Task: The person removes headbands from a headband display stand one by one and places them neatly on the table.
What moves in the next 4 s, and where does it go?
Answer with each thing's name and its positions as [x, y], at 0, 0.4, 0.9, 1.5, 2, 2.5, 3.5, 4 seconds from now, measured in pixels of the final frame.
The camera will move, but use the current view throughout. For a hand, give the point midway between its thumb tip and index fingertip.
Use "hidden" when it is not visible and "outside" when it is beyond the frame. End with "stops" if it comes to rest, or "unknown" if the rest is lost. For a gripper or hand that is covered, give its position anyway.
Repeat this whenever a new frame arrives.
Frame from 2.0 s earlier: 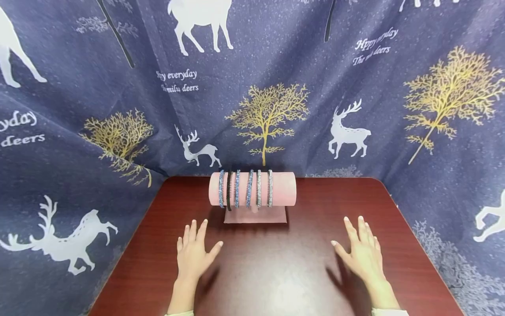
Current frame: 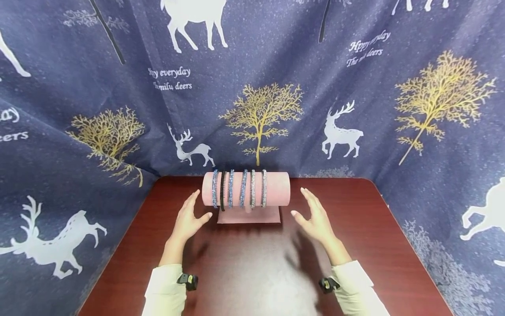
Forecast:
left hand: [202, 203] [202, 196] [205, 190] [210, 186] stops
right hand: [297, 201] [290, 194] [285, 188] [282, 185] [279, 184] [275, 181] [263, 182] [262, 183]

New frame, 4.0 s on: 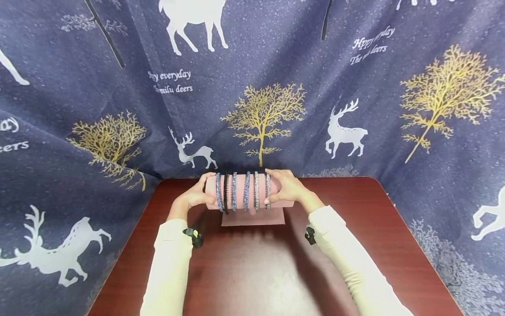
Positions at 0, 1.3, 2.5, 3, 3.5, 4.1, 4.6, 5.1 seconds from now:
silver rhinestone headband: [268, 188] [274, 187] [286, 186] [290, 186] [287, 186] [292, 186] [296, 186] [298, 186]
right hand: [266, 185] [268, 186] [282, 186] [284, 185] [282, 185] [285, 185] [289, 185] [291, 186]

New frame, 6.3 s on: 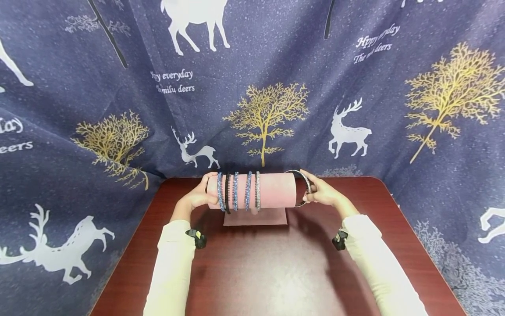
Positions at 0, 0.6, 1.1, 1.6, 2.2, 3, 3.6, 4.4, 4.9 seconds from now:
silver rhinestone headband: [309, 187] [318, 187] [327, 188] [329, 194] [328, 196] [325, 201] [327, 200] [319, 198] [318, 199]
right hand: [302, 185] [311, 186] [319, 188] [323, 196] [325, 202] [324, 207] [331, 206] stops

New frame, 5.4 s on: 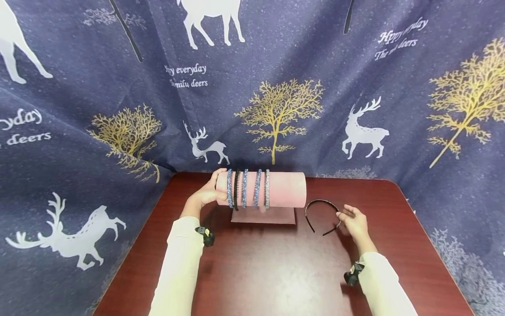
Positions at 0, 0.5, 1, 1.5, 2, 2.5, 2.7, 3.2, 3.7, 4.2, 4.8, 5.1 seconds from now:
right hand: [342, 210] [335, 203] [331, 194] [326, 185] [316, 178] [304, 174] [300, 173] [293, 168] [281, 164] [272, 167] [268, 177] [265, 181]

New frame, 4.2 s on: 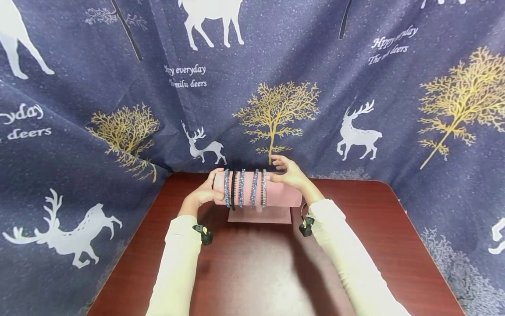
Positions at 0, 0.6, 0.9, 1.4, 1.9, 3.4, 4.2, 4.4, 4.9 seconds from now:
silver rhinestone headband: [264, 187] [264, 187] [264, 187] [266, 186] [274, 186] [283, 186] [289, 185] [292, 185] [299, 185]
right hand: [269, 167] [265, 176] [262, 181] [263, 183] [270, 183] [278, 184] [284, 183] [285, 183] [293, 183]

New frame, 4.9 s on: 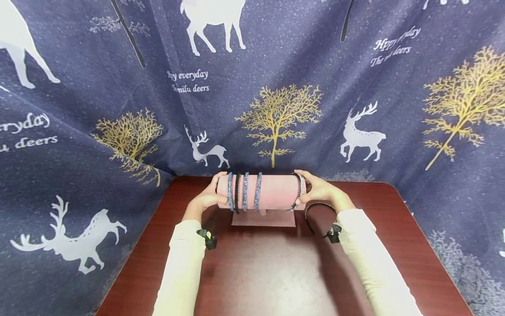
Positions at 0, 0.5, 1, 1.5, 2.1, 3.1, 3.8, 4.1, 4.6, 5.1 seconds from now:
silver rhinestone headband: [303, 188] [305, 188] [306, 188] [310, 189] [316, 189] [325, 188] [336, 194] [340, 193] [351, 196] [364, 200]
right hand: [296, 186] [298, 187] [299, 189] [305, 187] [313, 188] [324, 188] [338, 197] [346, 199] [357, 201] [372, 205]

